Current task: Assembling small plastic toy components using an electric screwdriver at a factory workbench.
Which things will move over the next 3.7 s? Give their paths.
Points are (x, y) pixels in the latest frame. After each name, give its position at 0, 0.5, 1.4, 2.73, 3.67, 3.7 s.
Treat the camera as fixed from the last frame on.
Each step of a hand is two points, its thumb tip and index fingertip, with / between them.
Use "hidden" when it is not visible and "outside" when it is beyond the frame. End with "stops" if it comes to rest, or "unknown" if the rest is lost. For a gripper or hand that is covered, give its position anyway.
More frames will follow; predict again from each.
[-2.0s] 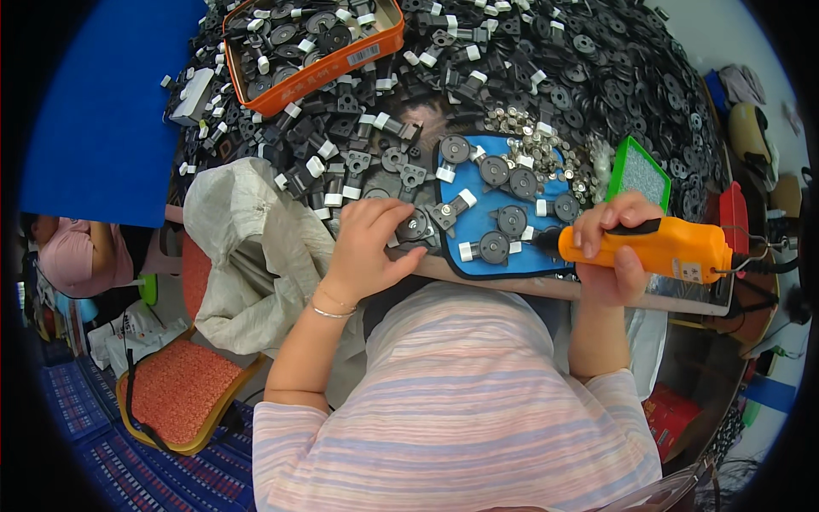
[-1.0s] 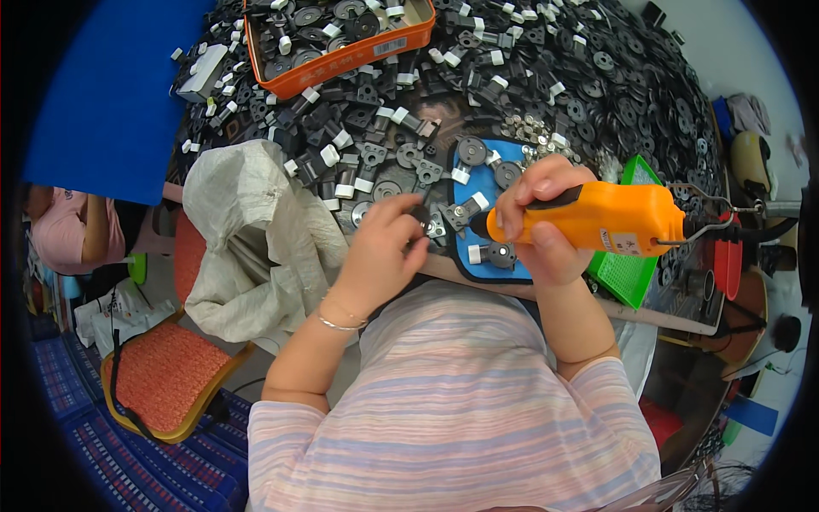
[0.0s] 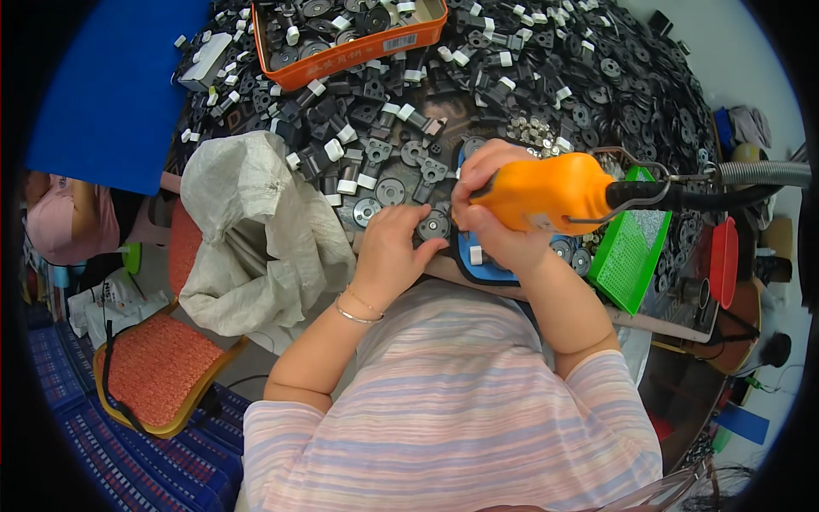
orange electric screwdriver: (544, 195) (570, 192) (601, 235) (529, 193) (680, 267) (679, 266)
left hand: (440, 245)/(425, 214) (442, 245)/(428, 212) (441, 238)/(435, 231) (444, 246)/(427, 212) (402, 215)/(390, 183) (401, 213)/(390, 182)
right hand: (458, 215)/(467, 184) (487, 213)/(498, 169) (519, 254)/(528, 202) (451, 221)/(452, 191) (676, 281)/(681, 243) (676, 280)/(680, 243)

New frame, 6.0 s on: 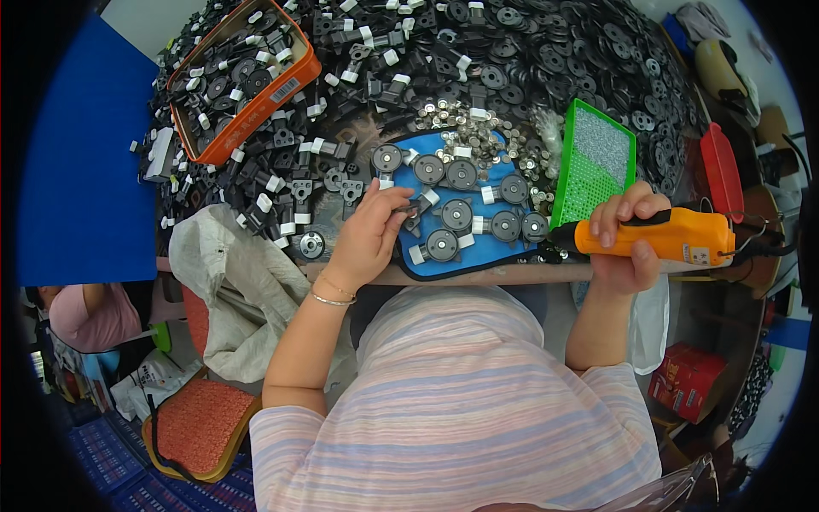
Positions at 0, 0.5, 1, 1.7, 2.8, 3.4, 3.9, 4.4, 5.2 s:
orange electric screwdriver: (655, 238) (658, 242) (661, 244) (685, 238) (659, 214) (675, 219) (496, 173) (457, 173) (673, 200)
dark gray plastic disc: hidden (412, 213) (410, 215) (416, 210) (426, 208) (418, 209) (400, 216) (381, 218) (412, 211)
left hand: (398, 212)/(406, 204) (392, 225)/(413, 210) (422, 232)/(405, 196) stops
right hand: (642, 251)/(641, 208) (644, 257)/(644, 213) (648, 258)/(650, 214) (672, 237)/(681, 206) (624, 201)/(639, 185) (652, 212)/(663, 189) (418, 207)/(428, 163) (384, 207)/(387, 175) (647, 192)/(657, 165)

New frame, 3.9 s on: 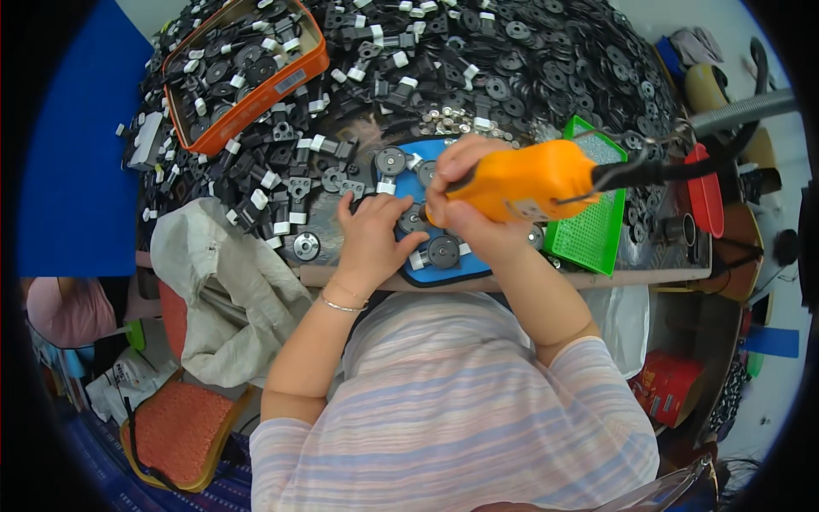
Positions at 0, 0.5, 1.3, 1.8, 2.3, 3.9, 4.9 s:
orange electric screwdriver: (518, 184) (477, 181) (667, 216) (656, 216) (657, 214) (515, 206) (495, 203)
right hand: (440, 213)/(452, 169) (399, 210)/(405, 178) (645, 208)/(654, 184) (628, 200)/(641, 189) (635, 202)/(646, 187) (431, 238)/(437, 197) (406, 240)/(411, 208)

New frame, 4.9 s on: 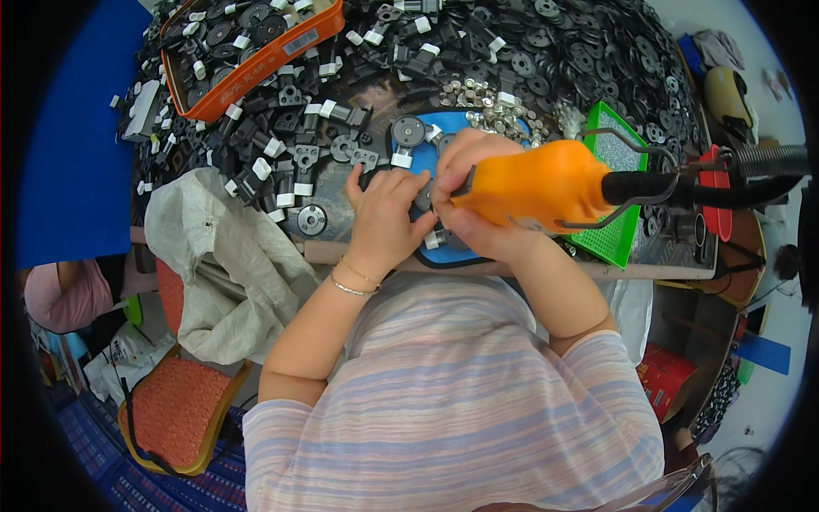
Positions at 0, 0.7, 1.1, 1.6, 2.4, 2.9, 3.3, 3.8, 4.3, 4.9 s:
orange electric screwdriver: (534, 188) (648, 174) (675, 212) (676, 221) (672, 226) (672, 230) (678, 232) (684, 237) (684, 241) (685, 249)
left hand: (430, 214)/(426, 179) (438, 211)/(425, 174) (407, 190)/(400, 160) (354, 280)/(352, 294) (365, 291)/(381, 274) (344, 320)/(338, 307) (342, 202)/(341, 175) (365, 189)/(356, 154) (378, 141)/(385, 124) (458, 108)/(462, 106)
right hand: (431, 221)/(441, 187) (645, 205)/(632, 143) (684, 234)/(685, 180) (687, 239)/(688, 193) (682, 245)/(682, 197) (681, 248)/(683, 199) (682, 249)/(685, 202) (686, 249)/(691, 206) (683, 252)/(688, 211) (678, 259)/(682, 221)

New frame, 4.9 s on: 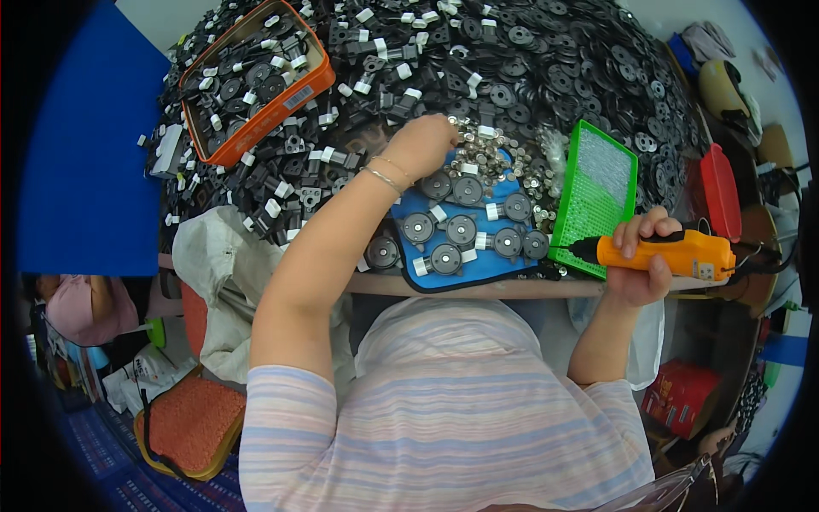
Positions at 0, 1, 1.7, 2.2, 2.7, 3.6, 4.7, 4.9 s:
orange electric screwdriver: (665, 255) (639, 248) (626, 234) (629, 242) (630, 243) (635, 237) (672, 229) (671, 226)
dark gray plastic disc: hidden hidden (319, 252) (326, 253) (330, 251) (372, 214) stops
left hand: (446, 145)/(450, 142) (372, 209)/(360, 204) (326, 260)/(314, 243) (334, 258)/(320, 248) (339, 262)/(324, 244) (388, 222)/(363, 207) (373, 222)/(354, 196) (374, 223)/(355, 197)
right hand: (658, 266)/(660, 227) (633, 261)/(634, 217) (623, 249)/(621, 205) (624, 257)/(624, 214) (626, 258)/(624, 215) (629, 253)/(629, 211) (645, 211)/(661, 199) (645, 209)/(660, 197)

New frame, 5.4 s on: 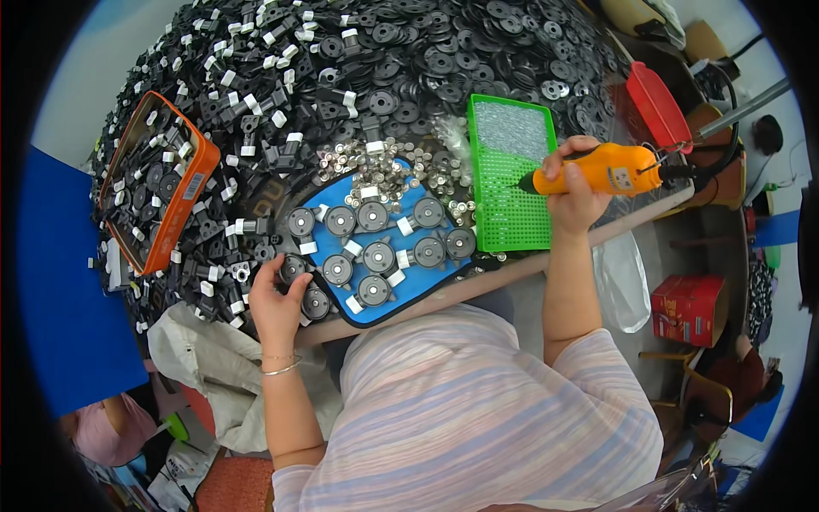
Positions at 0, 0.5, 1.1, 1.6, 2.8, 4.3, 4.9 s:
orange electric screwdriver: (599, 172) (598, 167) (421, 214) (321, 211) (609, 189) (540, 273) (603, 248)
dark gray plastic disc: (293, 269) (307, 268) (331, 263) (334, 263) (444, 284) (440, 272) (438, 273)
left hand: (307, 278)/(282, 258) (321, 279)/(297, 256) (347, 274)/(323, 250) (348, 274)/(325, 249) (446, 301)/(438, 265) (443, 294)/(432, 260) (442, 294)/(432, 261)
right hand: (565, 164)/(577, 144) (564, 162)/(574, 142) (367, 255)/(358, 202) (285, 262)/(277, 231) (574, 193)/(581, 160) (481, 315)/(477, 272) (586, 288)/(570, 234)

